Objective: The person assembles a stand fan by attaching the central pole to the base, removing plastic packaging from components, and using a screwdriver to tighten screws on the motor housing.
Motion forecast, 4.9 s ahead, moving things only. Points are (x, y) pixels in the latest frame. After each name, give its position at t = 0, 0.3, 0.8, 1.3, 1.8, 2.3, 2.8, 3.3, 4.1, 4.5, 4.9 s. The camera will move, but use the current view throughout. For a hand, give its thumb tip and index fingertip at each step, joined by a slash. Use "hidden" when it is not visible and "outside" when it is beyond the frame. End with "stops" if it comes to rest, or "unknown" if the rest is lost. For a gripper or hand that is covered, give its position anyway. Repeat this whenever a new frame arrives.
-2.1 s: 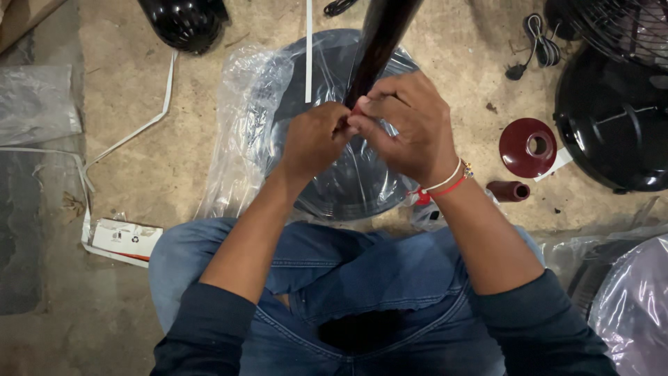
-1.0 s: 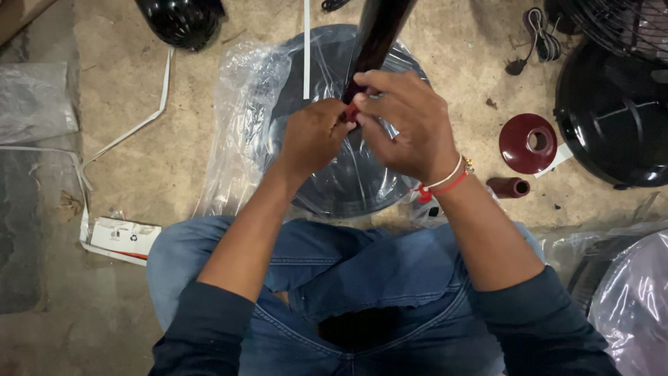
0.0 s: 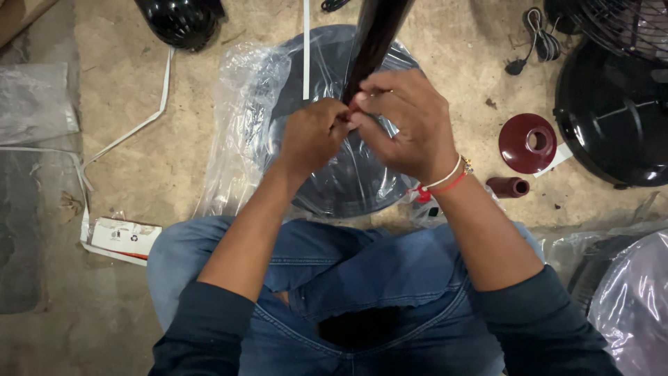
red screwdriver: (354, 108) (355, 107) (358, 103) (356, 98) (359, 99) (364, 101) (362, 99) (359, 100) (425, 97) (425, 103) (405, 111)
left hand: (355, 122)/(348, 115) (354, 124)/(348, 115) (352, 121)/(353, 116) (354, 121)/(351, 112) (351, 121)/(349, 112) (354, 122)/(354, 113) (352, 122)/(350, 114) (350, 123)/(352, 113) (371, 109)/(352, 82) (359, 117)/(349, 86) (349, 124)/(343, 99)
right hand: (357, 115)/(365, 108) (354, 114)/(365, 108) (349, 112)/(370, 108) (347, 109)/(368, 106) (347, 109)/(369, 109) (354, 114)/(372, 111) (350, 112)/(367, 106) (346, 115)/(365, 107) (436, 87)/(470, 87) (434, 96)/(467, 94) (406, 109)/(435, 100)

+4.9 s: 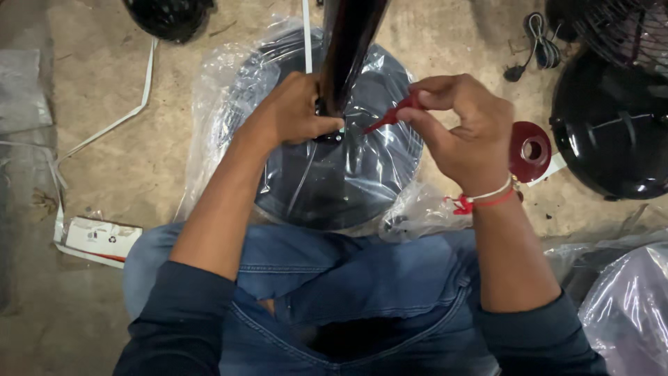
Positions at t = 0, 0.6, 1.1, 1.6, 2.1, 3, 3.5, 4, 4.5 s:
red screwdriver: (397, 113) (361, 114) (357, 115) (358, 114) (357, 114) (351, 119) (359, 122) (364, 115) (358, 116)
left hand: (339, 125)/(333, 99) (340, 134)/(347, 121) (360, 128)/(348, 124) (360, 126)/(348, 123) (360, 125)/(346, 124) (313, 201)/(328, 138) (295, 154)/(292, 127) (336, 148)/(334, 122) (323, 130)/(320, 118)
right hand: (398, 112)/(428, 103) (366, 111)/(385, 104) (361, 113)/(379, 107) (360, 112)/(379, 106) (360, 111)/(378, 106) (358, 102)/(378, 101) (388, 150)/(383, 117) (384, 111)/(395, 103) (362, 105)/(387, 106)

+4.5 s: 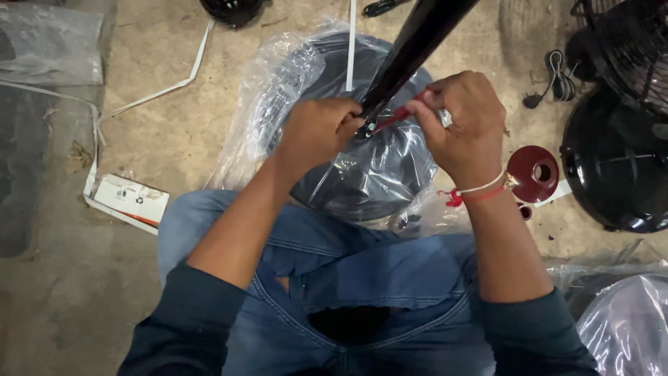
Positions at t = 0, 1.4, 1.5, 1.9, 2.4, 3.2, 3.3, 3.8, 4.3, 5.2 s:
left hand: (360, 123)/(359, 112) (309, 94)/(300, 93) (306, 93)/(296, 90) (306, 93)/(295, 90) (308, 93)/(297, 91) (308, 95)/(298, 92) (309, 96)/(299, 92) (314, 98)/(309, 94) (405, 131)/(395, 113) (393, 125)/(392, 113)
right hand: (409, 102)/(434, 106) (416, 110)/(433, 111) (417, 108)/(434, 113) (411, 111)/(431, 115) (414, 110)/(433, 116) (411, 112)/(431, 117) (411, 110)/(432, 116) (408, 111)/(431, 119) (397, 117)/(427, 120) (396, 120)/(412, 117)

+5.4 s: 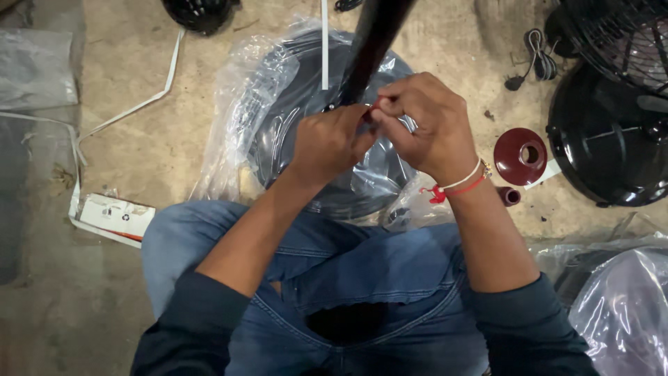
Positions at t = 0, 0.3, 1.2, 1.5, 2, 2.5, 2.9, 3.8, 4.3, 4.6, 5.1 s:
red screwdriver: (374, 109) (372, 111) (380, 110) (371, 113) (377, 116) (376, 114) (377, 112) (372, 115) (377, 111) (381, 110) (388, 109)
black fan stand (pole on round plastic-wrapped base): (337, 119) (344, 118) stops
left hand: (378, 127)/(367, 110) (370, 120)/(366, 108) (370, 127)/(376, 104) (363, 124)/(365, 110) (371, 128)/(363, 111) (366, 124)/(364, 111) (363, 123)/(363, 114) (374, 125)/(367, 107) (372, 120)/(369, 111) (369, 118)/(369, 110) (373, 124)/(364, 114)
right hand: (375, 113)/(391, 112) (368, 120)/(386, 112) (380, 121)/(393, 122) (366, 127)/(386, 126) (370, 120)/(378, 107) (379, 119)/(380, 107) (365, 123)/(376, 104) (375, 109)/(379, 98) (379, 107)/(382, 96) (367, 114)/(379, 98) (372, 107)/(383, 94)

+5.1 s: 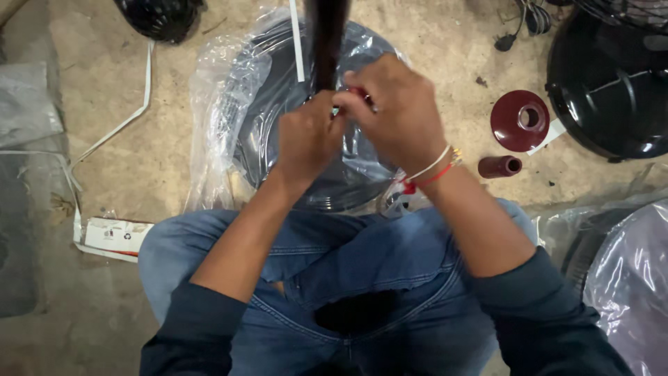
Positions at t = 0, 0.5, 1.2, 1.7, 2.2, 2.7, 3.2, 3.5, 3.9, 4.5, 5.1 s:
red screwdriver: (357, 94) (357, 93) hidden hidden (392, 73) (419, 72) (419, 71) (416, 71) (397, 79) (356, 95) (325, 115)
black fan stand (pole on round plastic-wrapped base): (322, 111) (325, 110) (329, 110) (329, 105) (332, 110) (329, 113) (316, 93) (313, 91) (317, 106) (309, 117) (313, 120)
left hand: (352, 111)/(341, 102) (351, 113)/(348, 95) (342, 111)/(340, 94) (347, 105)/(344, 95) (336, 94)/(296, 60) (335, 75)/(297, 54) (308, 55)/(283, 7) (280, 66)/(287, 13) (324, 56)/(294, 15) (306, 100)/(284, 77) (326, 137)/(324, 118)
right hand: (340, 95)/(349, 79) (345, 93)/(355, 82) (339, 98)/(348, 84) (349, 96)/(352, 79) (394, 53)/(414, 46) (429, 45)/(446, 35) (425, 46)/(444, 44) (423, 46)/(439, 41) (393, 65)/(413, 42) (364, 93)/(370, 73) (337, 112)/(346, 97)

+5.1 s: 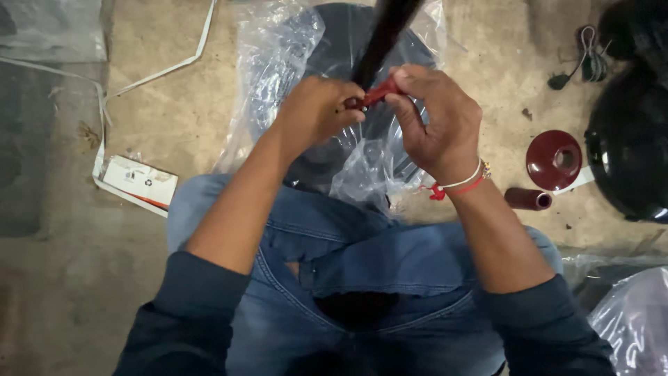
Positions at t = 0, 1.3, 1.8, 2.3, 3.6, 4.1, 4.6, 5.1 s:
red screwdriver: (377, 93) (425, 82) (483, 68) (491, 76) (372, 88) (370, 87) (365, 88) (369, 79)
left hand: (362, 119)/(363, 99) (334, 117)/(337, 111) (327, 115)/(327, 110) (312, 123)/(306, 113) (353, 111)/(347, 101) (354, 111)/(351, 102) (360, 106)/(361, 96) (368, 111)/(361, 92)
right hand: (389, 93)/(403, 79) (455, 69)/(474, 58) (519, 54)/(531, 42) (523, 60)/(530, 49) (374, 93)/(384, 79) (370, 94)/(377, 83) (362, 99)/(372, 92) (357, 89)/(377, 85)

